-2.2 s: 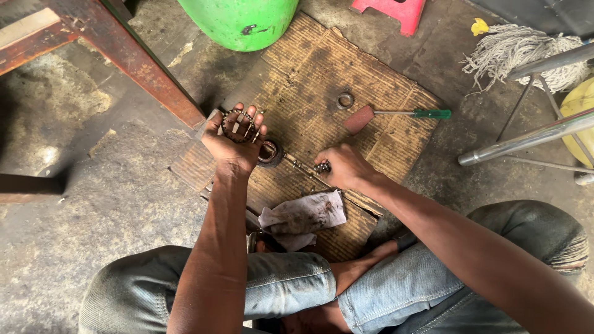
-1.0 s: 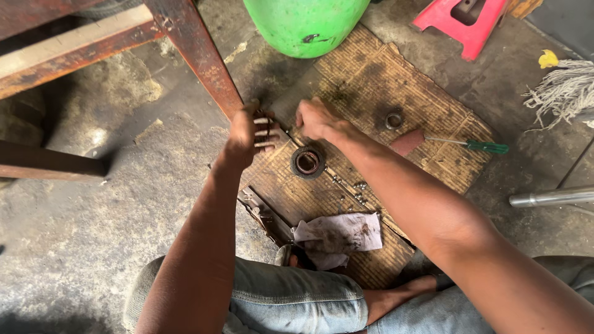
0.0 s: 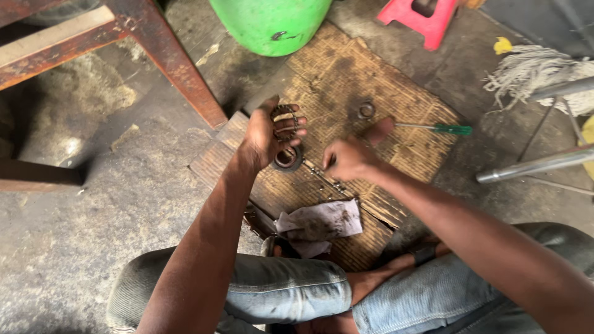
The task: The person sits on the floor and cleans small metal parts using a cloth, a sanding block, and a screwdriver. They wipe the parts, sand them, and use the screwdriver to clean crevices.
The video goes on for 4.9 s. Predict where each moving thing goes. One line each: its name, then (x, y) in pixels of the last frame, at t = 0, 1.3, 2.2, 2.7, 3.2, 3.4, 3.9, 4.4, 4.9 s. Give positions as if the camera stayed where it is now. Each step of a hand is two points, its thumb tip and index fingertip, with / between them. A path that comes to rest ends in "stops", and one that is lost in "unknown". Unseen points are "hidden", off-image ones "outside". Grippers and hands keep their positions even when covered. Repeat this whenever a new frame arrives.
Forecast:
metal ball bearing cage ring: (285, 122) (329, 145) (289, 125) (327, 129) (315, 118) (317, 126) (324, 126) (321, 116) (344, 138)
stained white cloth: (319, 224) (354, 172) (302, 146) (339, 167) (357, 147) (377, 144) (371, 183) (388, 140) (370, 147)
left hand: (274, 97)/(299, 108) (350, 161)/(348, 146) (305, 147)/(313, 122) (339, 157)/(352, 124) (331, 142)/(334, 113) (334, 146)/(339, 116) (335, 148)/(345, 118) (338, 139)/(341, 106) (359, 169)/(363, 110)
right hand: (331, 175)/(326, 167) (365, 165)/(364, 158) (421, 149)/(405, 139) (369, 156)/(362, 149) (382, 132)/(389, 132) (410, 111)/(414, 104) (382, 146)/(366, 168) (418, 140)/(393, 117) (360, 159)/(365, 134)

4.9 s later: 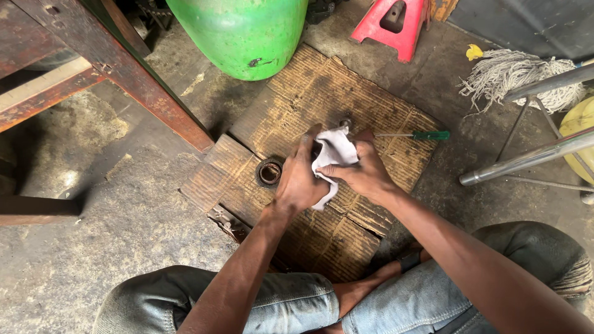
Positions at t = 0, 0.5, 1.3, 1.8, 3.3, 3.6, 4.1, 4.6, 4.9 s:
metal ball bearing cage ring: (303, 152) (328, 169) (319, 180) (335, 178) (335, 160) (320, 160) (304, 157) (314, 159) (320, 165)
stained white cloth: (333, 158) (347, 149) (339, 165) (358, 167) (370, 146) (411, 186) (380, 207) (387, 171) (387, 171)
small red and gray sandpaper piece: (365, 134) (365, 134) (365, 134) (365, 134) (365, 134) (365, 134) (365, 134) (365, 134) (367, 150)
left hand: (322, 180)/(316, 124) (334, 183)/(333, 139) (318, 147)/(326, 162) (334, 160)/(339, 165) (323, 163)/(328, 161) (311, 157)/(314, 160) (295, 153)/(299, 156) (309, 159)/(313, 152) (322, 177)/(329, 142)
right hand: (323, 170)/(325, 146) (342, 151)/(338, 139) (336, 151)/(331, 159) (337, 142)/(343, 155) (365, 139)/(359, 129) (386, 171)/(376, 167) (383, 207)/(376, 186) (363, 151)/(388, 155) (366, 137)/(371, 137)

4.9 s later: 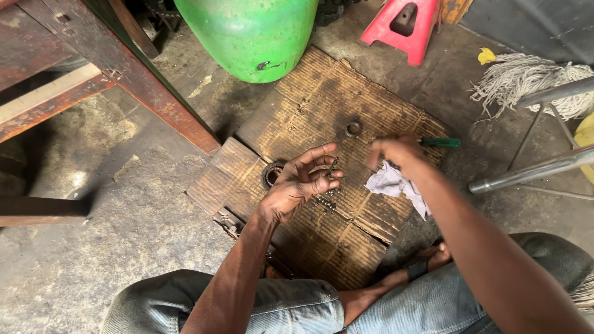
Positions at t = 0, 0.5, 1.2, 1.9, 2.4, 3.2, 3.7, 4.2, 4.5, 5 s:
small red and gray sandpaper piece: (375, 158) (365, 154) (342, 144) (334, 168) (344, 142) (338, 166) (353, 141) (333, 161) (336, 160) (347, 144)
left hand: (329, 183)/(335, 148) (337, 194)/(339, 160) (336, 197)/(340, 165) (335, 198)/(338, 166) (337, 200)/(341, 164) (334, 196)/(340, 160) (331, 194)/(333, 159) (335, 198)/(338, 164) stops
right hand: (370, 144)/(376, 144) (360, 168)/(330, 163) (364, 169)/(332, 166) (352, 172)/(326, 171) (370, 160)/(340, 153) (354, 172)/(334, 173) (355, 169)/(341, 171) (349, 179)/(333, 178) (351, 170)/(336, 175) (355, 173)/(335, 173)

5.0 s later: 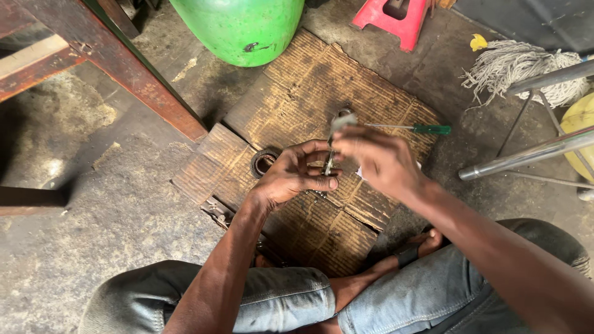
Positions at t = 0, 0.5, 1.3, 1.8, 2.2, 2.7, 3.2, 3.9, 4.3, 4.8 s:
metal ball bearing cage ring: (329, 163) (320, 156) (328, 162) (326, 164) (324, 166) (322, 169) (326, 164) hidden hidden (321, 160)
small red and gray sandpaper piece: (342, 125) (358, 133) (338, 124) (330, 149) (332, 143) (378, 112) (338, 125) (327, 145) (326, 145) (350, 196)
left hand: (330, 186)/(334, 149) (328, 178)/(330, 135) (331, 185)/(336, 149) (330, 188)/(337, 151) (330, 188)/(335, 152) (327, 199)/(335, 142) (336, 188)/(341, 157) (329, 181)/(341, 153) (333, 191)/(343, 163) (330, 178)/(328, 134)
right hand: (351, 157)/(331, 158) (371, 128)/(360, 121) (340, 160)/(330, 154) (341, 165)/(328, 159) (338, 173)/(324, 161) (373, 128)/(366, 115) (343, 163)/(328, 150) (355, 157)/(328, 149) (351, 158)/(325, 152) (357, 187)/(353, 173)

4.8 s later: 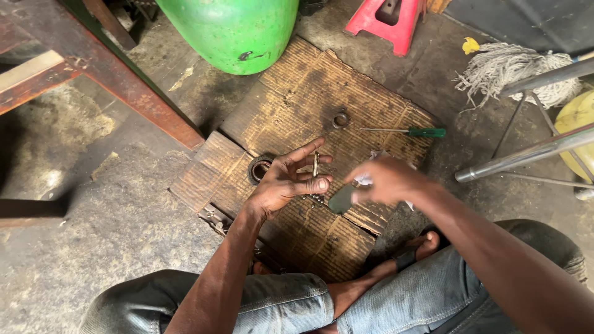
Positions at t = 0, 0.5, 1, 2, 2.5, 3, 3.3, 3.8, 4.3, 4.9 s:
metal ball bearing cage ring: (316, 165) (316, 165) (323, 183) (343, 192) (327, 181) (325, 170) (317, 170) (334, 195) (335, 185) (323, 173)
stained white cloth: (376, 171) (362, 148) (320, 153) (359, 188) (341, 169) (354, 139) (380, 117) (321, 165) (328, 158) (358, 146)
left hand: (325, 183)/(322, 139) (330, 187)/(323, 148) (340, 198)/(338, 170) (357, 214)/(354, 176) (351, 207)/(346, 170) (324, 196)/(336, 146) (318, 179)/(337, 152) (340, 188)/(348, 186) (340, 176)/(349, 176) (325, 171)/(333, 157)
right hand: (353, 191)/(349, 177) (367, 155)/(360, 134) (333, 151)/(333, 151) (346, 142)/(336, 126) (337, 150)/(327, 136) (365, 132)/(365, 107) (399, 101)/(392, 86) (324, 163)/(327, 162) (334, 150)/(332, 147) (364, 127)/(361, 114)

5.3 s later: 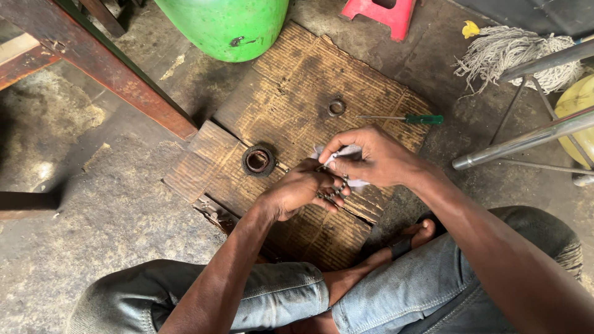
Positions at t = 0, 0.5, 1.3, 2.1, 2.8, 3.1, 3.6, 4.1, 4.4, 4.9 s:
metal ball bearing cage ring: (333, 185) (333, 181) (333, 183) (326, 171) (308, 147) (295, 147) (309, 155) (324, 163) (320, 152) (313, 139)
stained white cloth: (342, 162) (361, 173) (360, 173) (341, 155) (401, 151) (401, 151) (401, 151) (401, 151) (401, 151) hidden
small red and gray sandpaper piece: (339, 189) (339, 189) (339, 189) (339, 189) (339, 189) (341, 186) (319, 143) (323, 148) (331, 151) (358, 139)
left hand: (334, 175)/(343, 174) (333, 181)/(340, 168) (334, 183)/(346, 175) (325, 163)/(333, 162) (309, 159)/(307, 152) (297, 148)/(299, 153) (323, 167)/(328, 161) (317, 175)/(326, 168) (317, 172)/(328, 163) (312, 155)/(314, 151)
right hand: (331, 165)/(322, 160) (335, 151)/(325, 143) (326, 153)/(325, 150) (350, 155)/(335, 149) (349, 190)/(340, 172) (346, 188)/(346, 177) (329, 146)/(319, 132) (334, 142)/(327, 137) (335, 143)/(327, 131) (354, 123)/(345, 117)

